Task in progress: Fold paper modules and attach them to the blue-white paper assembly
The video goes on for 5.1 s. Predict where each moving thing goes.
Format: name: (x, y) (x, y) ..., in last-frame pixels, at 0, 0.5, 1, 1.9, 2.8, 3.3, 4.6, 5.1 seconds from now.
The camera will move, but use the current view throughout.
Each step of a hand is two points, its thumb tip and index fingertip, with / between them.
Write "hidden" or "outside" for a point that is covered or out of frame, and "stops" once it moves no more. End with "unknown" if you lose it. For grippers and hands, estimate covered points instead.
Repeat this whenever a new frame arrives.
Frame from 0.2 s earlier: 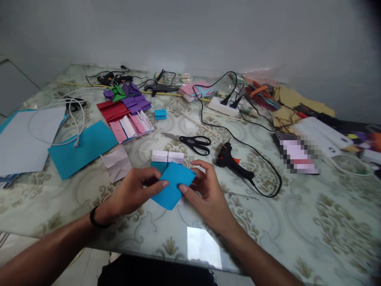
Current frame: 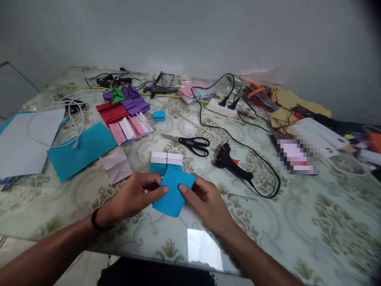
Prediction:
blue paper sheet: (174, 191) (174, 197) (176, 196) (174, 197) (176, 188) (176, 188) (172, 174) (173, 182)
left hand: (170, 188)/(161, 198) (166, 187)/(169, 174) (166, 185)/(168, 175) (164, 183)/(169, 176) (167, 189)/(175, 173) (165, 187)/(173, 170) (163, 186)/(167, 155) (166, 188)/(163, 151)
right hand: (179, 184)/(178, 188) (177, 188)/(177, 192) (177, 186)/(180, 191) (182, 181)/(191, 199) (181, 179)/(192, 199) (179, 181)/(188, 198) (178, 182)/(187, 204) (177, 183)/(183, 198)

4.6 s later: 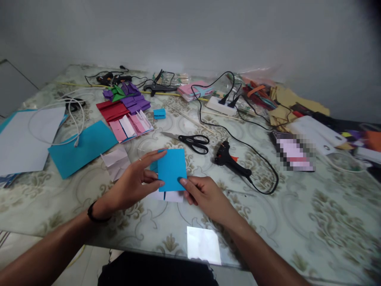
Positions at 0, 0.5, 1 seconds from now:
blue paper sheet: (172, 170) (173, 178) (171, 189)
left hand: (164, 182)/(167, 152) (166, 183)/(163, 148) (165, 185)/(167, 167)

